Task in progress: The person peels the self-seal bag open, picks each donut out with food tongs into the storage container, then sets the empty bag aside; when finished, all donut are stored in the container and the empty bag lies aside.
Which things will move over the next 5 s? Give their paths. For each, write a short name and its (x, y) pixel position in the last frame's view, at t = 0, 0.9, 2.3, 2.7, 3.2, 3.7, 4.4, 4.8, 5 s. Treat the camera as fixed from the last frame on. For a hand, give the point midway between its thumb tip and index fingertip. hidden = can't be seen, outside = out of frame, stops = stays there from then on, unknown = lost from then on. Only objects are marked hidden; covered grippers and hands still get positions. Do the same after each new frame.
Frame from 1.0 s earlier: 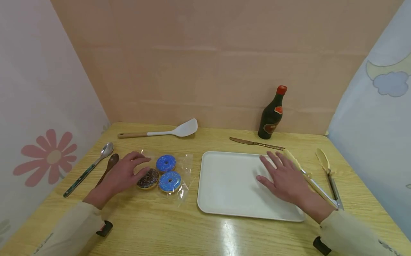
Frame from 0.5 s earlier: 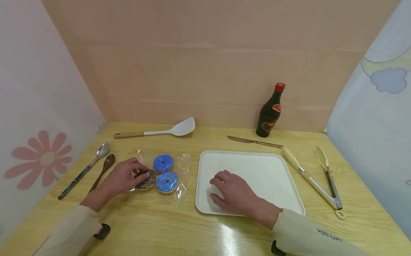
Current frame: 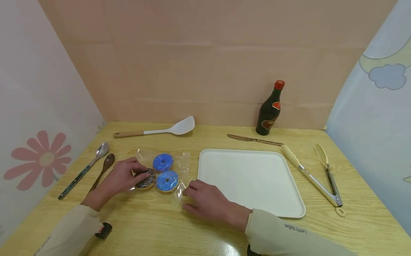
right hand: (186, 205) (185, 203) (197, 202) (192, 196) (184, 183) (191, 181) (196, 179) (187, 169) (186, 169)

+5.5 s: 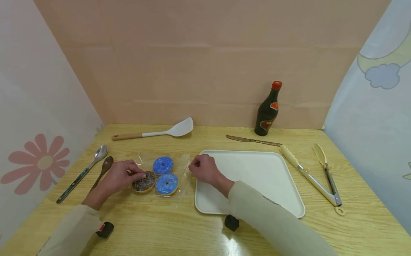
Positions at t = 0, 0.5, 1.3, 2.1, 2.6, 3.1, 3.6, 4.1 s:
right hand: (193, 169) (197, 168) (192, 165) (198, 168) (196, 186) (197, 188) (197, 189) (195, 186)

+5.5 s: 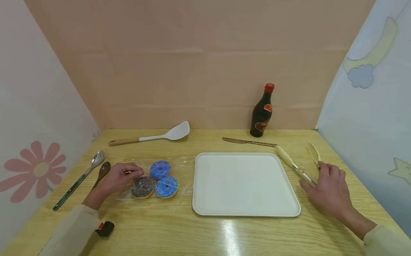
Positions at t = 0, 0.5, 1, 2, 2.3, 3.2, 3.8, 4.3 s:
yellow-tipped metal food tongs: (311, 174) (312, 174) (312, 173) (248, 178) (234, 179) (215, 178) (208, 180) (206, 182)
right hand: (315, 175) (320, 185) (322, 182) (258, 183) (242, 184) (224, 182) (216, 182) (215, 184)

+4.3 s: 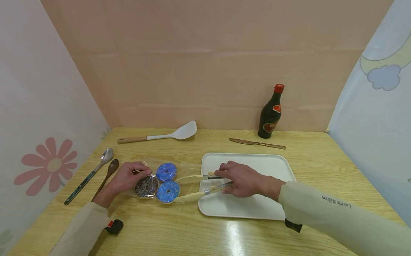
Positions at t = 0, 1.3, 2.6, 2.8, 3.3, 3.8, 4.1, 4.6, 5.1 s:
light blue sprinkled donut: (168, 192) (189, 182) (219, 170) stops
yellow-tipped metal food tongs: (211, 183) (234, 181) (261, 177) (261, 177) (260, 177) (235, 185) (223, 187) (208, 185) (202, 184)
right hand: (221, 186) (246, 184) (273, 181) (273, 182) (272, 183) (248, 191) (235, 192) (220, 191) (213, 189)

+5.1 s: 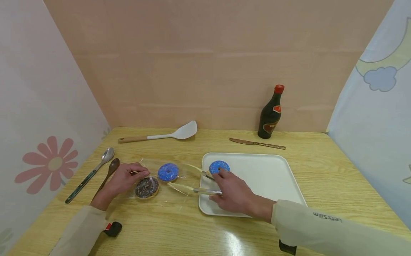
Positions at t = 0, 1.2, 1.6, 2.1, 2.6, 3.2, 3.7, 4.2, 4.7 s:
dark blue sprinkled donut: (168, 172) (172, 174) (179, 178) (194, 184) (216, 187) (239, 179) (245, 171) stops
yellow-tipped metal food tongs: (203, 183) (206, 186) (216, 191) (235, 197) (259, 205) (281, 202) (285, 193) (286, 191) (255, 194)
right hand: (214, 188) (216, 191) (228, 196) (248, 205) (272, 214) (296, 211) (299, 203) (300, 200) (266, 200)

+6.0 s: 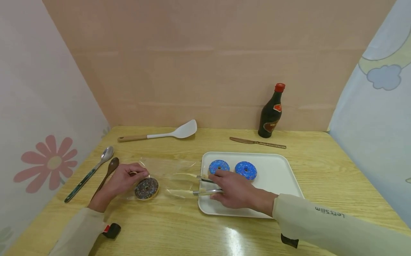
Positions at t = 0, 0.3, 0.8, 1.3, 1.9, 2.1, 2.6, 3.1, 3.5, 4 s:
chocolate sprinkled donut: (146, 188) (146, 188) (146, 188) (146, 188) (150, 187) (157, 185) (172, 183) (197, 181) (218, 184) (250, 183)
yellow-tipped metal food tongs: (201, 186) (194, 186) (191, 186) (187, 187) (190, 188) (196, 188) (211, 189) (240, 195) (264, 204) (298, 211)
right hand: (212, 190) (205, 190) (201, 189) (197, 189) (201, 192) (207, 193) (224, 194) (254, 202) (278, 213) (313, 223)

